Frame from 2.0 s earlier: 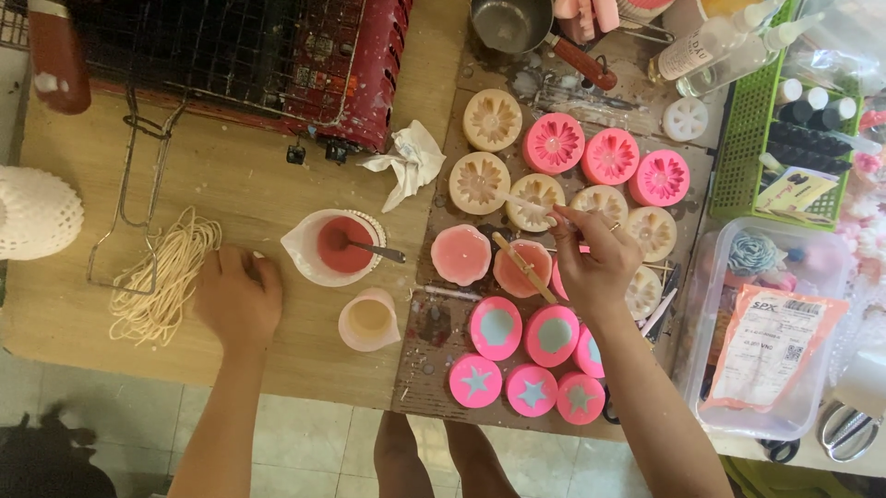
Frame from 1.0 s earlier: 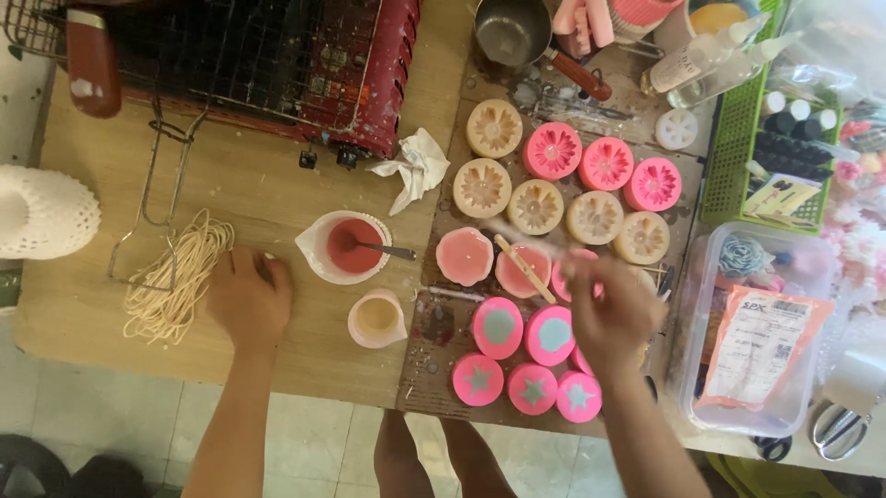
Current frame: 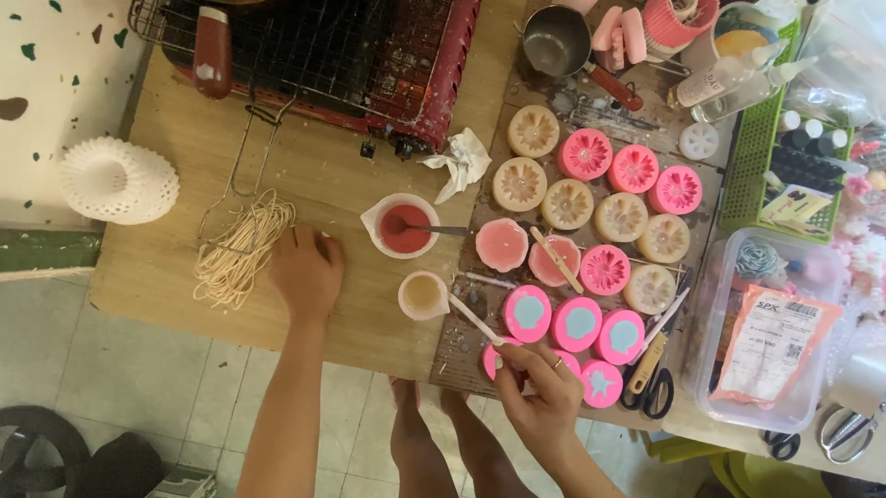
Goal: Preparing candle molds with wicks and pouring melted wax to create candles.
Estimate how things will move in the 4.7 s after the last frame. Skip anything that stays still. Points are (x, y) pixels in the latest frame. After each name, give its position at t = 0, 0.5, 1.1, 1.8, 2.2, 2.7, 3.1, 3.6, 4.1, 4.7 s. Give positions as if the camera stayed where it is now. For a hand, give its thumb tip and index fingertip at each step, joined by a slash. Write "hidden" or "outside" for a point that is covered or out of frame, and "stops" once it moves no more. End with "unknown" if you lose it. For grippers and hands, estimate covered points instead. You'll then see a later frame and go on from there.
clear plastic pipette: (480, 325) (492, 320) (487, 329) (491, 336) (499, 333) (494, 317) (467, 305) (464, 303) (470, 303) (649, 222)
right hand: (503, 363)/(505, 348) (518, 349)/(526, 323) (516, 355)/(520, 337) (523, 361)/(527, 347) (534, 364)/(536, 336) (533, 341)/(533, 321) (494, 316)/(490, 306) (483, 318)/(485, 303) (511, 309)/(509, 297) (691, 235)/(678, 230)

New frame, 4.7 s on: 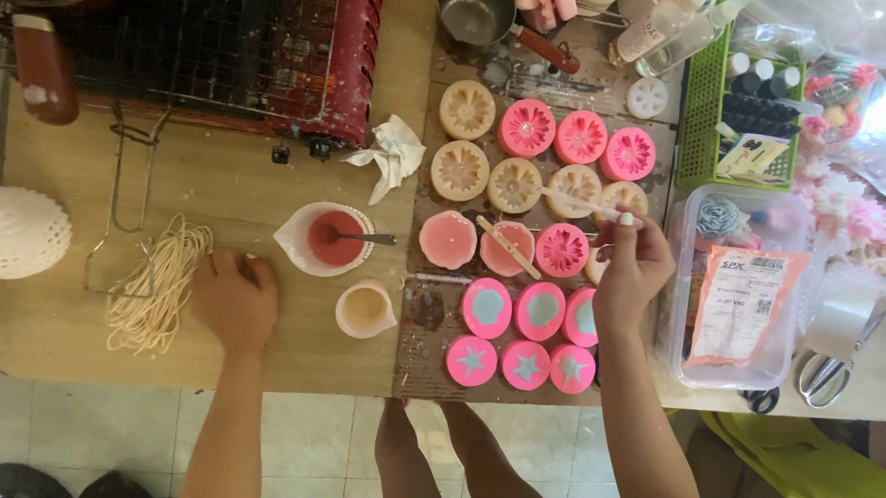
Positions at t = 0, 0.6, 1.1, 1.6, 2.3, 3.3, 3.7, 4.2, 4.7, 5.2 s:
clear plastic pipette: (588, 205) (568, 211) (562, 209) (564, 204) (562, 206) (402, 334) (418, 291) (343, 221) (347, 237) (343, 238)
small metal spoon: (360, 237) (360, 237) (360, 237) (360, 237) (360, 237) (360, 237) (360, 237) (340, 216) (349, 220) (349, 220)
right hand: (632, 215)/(619, 209) (589, 221)/(592, 213) (583, 220)/(585, 215) (584, 215)/(586, 211) (578, 215)/(582, 211) (446, 356)/(440, 346) (466, 302)/(463, 287) (360, 227)/(361, 210) (369, 237)/(369, 233) (358, 240)/(365, 228)

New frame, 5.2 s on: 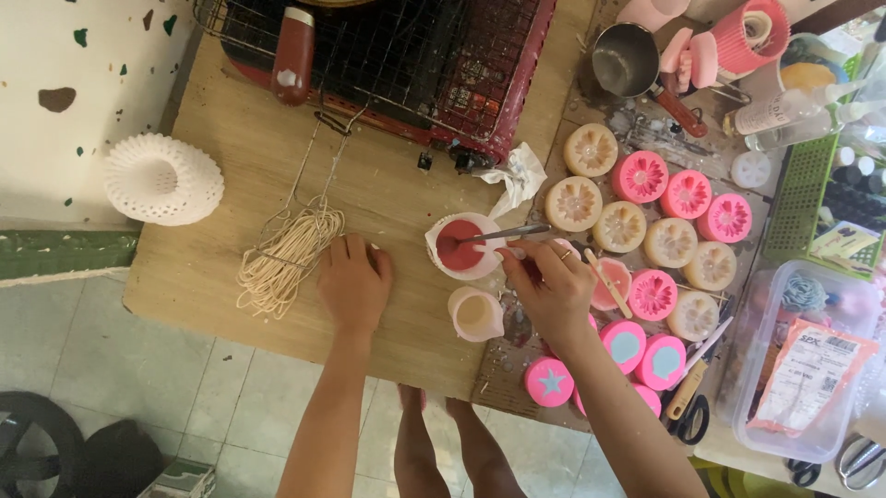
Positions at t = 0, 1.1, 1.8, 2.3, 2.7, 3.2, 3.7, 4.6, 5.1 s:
clear plastic pipette: (493, 249) (755, 273) (755, 275) (746, 273) (750, 269) (754, 263) (645, 294) (496, 255) (495, 259)
right hand: (506, 254)/(516, 244) (818, 298)/(796, 290) (781, 285)/(772, 284) (772, 283)/(766, 286) (776, 279)/(770, 282) (777, 274)/(776, 278) (719, 327)/(717, 327) (505, 261)/(513, 250) (527, 264)/(529, 250)

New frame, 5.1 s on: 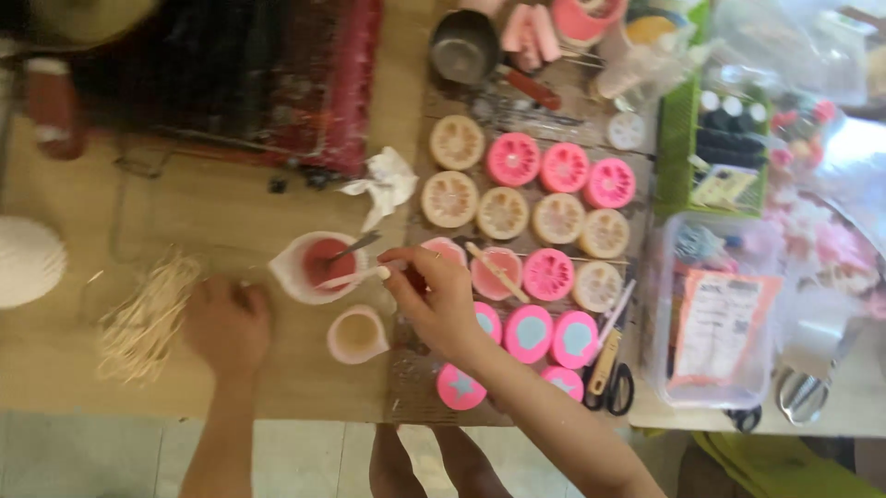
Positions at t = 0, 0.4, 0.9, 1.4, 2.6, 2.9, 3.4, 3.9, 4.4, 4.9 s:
clear plastic pipette: (354, 278) (657, 249) (675, 249) (667, 249) (661, 242) (664, 247) (480, 305) (349, 273) (345, 270) (384, 257)
right hand: (388, 276)/(389, 261) (712, 265)/(694, 260) (714, 261)/(704, 260) (695, 257)/(689, 256) (686, 250)/(682, 255) (694, 257)/(687, 264) (549, 320)/(544, 314) (380, 271)/(382, 268) (363, 267)/(369, 258) (441, 242)/(430, 242)

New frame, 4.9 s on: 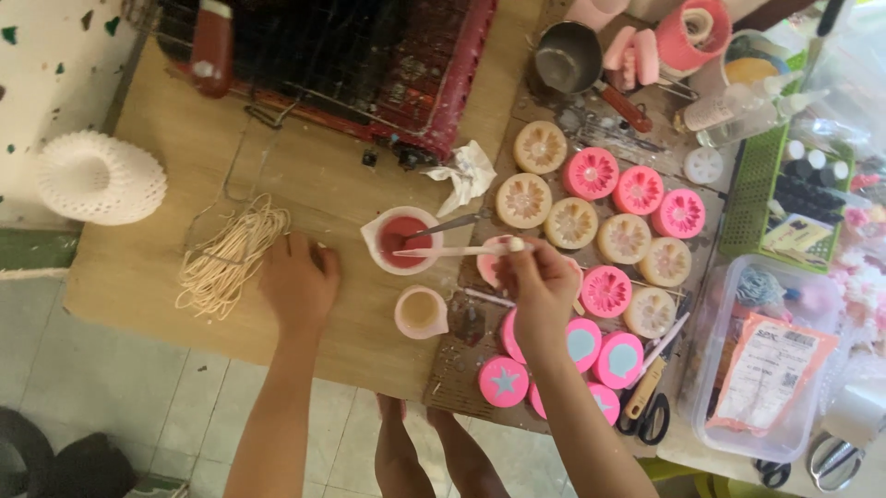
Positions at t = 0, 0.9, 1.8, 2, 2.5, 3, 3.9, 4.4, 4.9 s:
clear plastic pipette: (458, 250) (674, 325) (661, 322) (659, 321) (659, 316) (664, 317) (463, 263) (478, 290) (441, 327)
left hand: (324, 248)/(310, 251) (307, 249)/(300, 264) (307, 249)/(301, 260) (307, 250)/(300, 259) (308, 248)/(301, 260) stops
right hand: (518, 245)/(505, 243) (722, 344)/(704, 341) (688, 338)/(680, 339) (686, 338)/(680, 338) (686, 334)/(683, 331) (689, 334)/(685, 335) (492, 282)/(496, 279) (526, 309)/(525, 311) (469, 340)/(471, 334)

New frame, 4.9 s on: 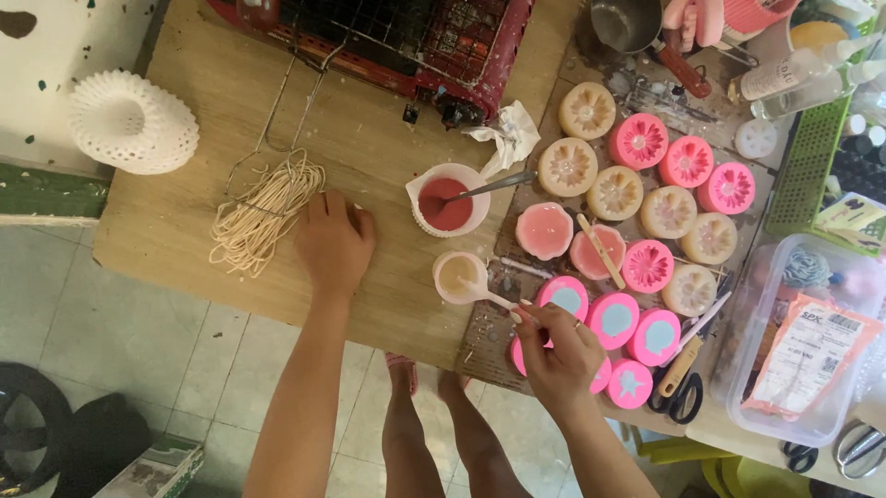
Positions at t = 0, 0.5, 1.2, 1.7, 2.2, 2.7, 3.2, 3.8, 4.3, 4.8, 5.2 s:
clear plastic pipette: (496, 299) (495, 299) (707, 342) (759, 344) (753, 340) (752, 341) (749, 337) (747, 330) (738, 345) (560, 291) (497, 282)
left hand: (358, 210)/(342, 209) (357, 209)/(344, 210) (352, 212)/(344, 217) (333, 228)/(330, 233) (334, 226)/(330, 230) (334, 225)/(330, 230) (333, 225)/(328, 229) (340, 221)/(332, 231) (348, 213)/(335, 217) (364, 227)/(347, 222) (359, 223)/(345, 225)
right hand: (524, 314)/(527, 308) (514, 311)/(521, 301) (764, 376)/(745, 366) (802, 371)/(786, 367) (791, 366)/(779, 365) (785, 362)/(772, 363) (782, 362)/(770, 361) (777, 356)/(768, 356) (791, 389)/(780, 389) (607, 323)/(604, 316) (523, 320)/(532, 305)

